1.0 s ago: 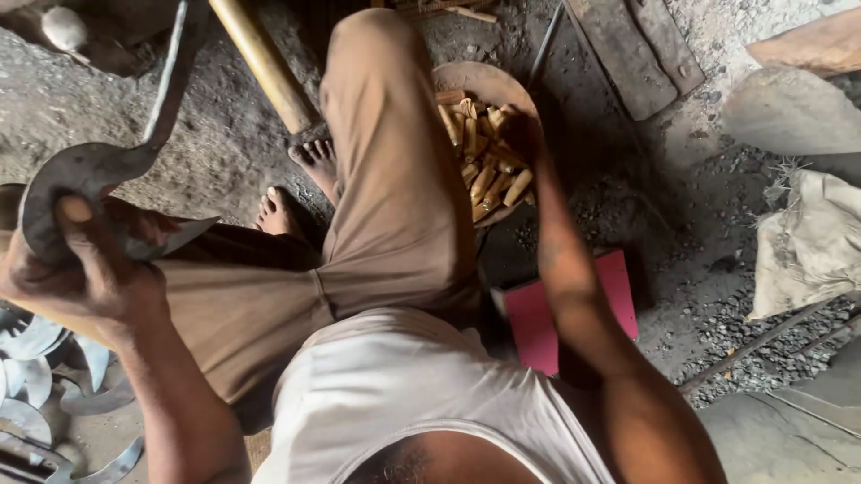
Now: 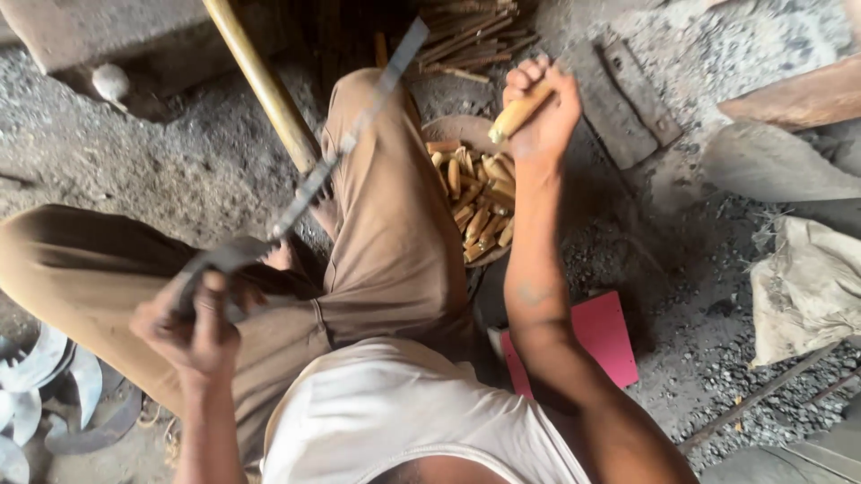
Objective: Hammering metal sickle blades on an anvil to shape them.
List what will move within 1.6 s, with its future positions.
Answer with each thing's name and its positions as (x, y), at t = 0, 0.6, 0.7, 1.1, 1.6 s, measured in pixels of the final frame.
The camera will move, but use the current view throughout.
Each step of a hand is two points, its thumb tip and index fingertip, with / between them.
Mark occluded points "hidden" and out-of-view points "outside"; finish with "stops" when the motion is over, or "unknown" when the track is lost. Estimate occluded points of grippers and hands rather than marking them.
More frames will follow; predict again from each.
curved metal sickle blade: (256, 249) (294, 277) (295, 275) (300, 287) (265, 266)
short wooden handle: (522, 110) (500, 67) (493, 68) (437, 58) (317, 42)
left hand: (211, 273)/(223, 261) (255, 302)/(267, 305) (257, 301)/(268, 306) (258, 317)/(278, 322) (237, 303)/(259, 302)
right hand: (543, 71)/(535, 67) outside/(532, 16) outside/(525, 18) outside outside

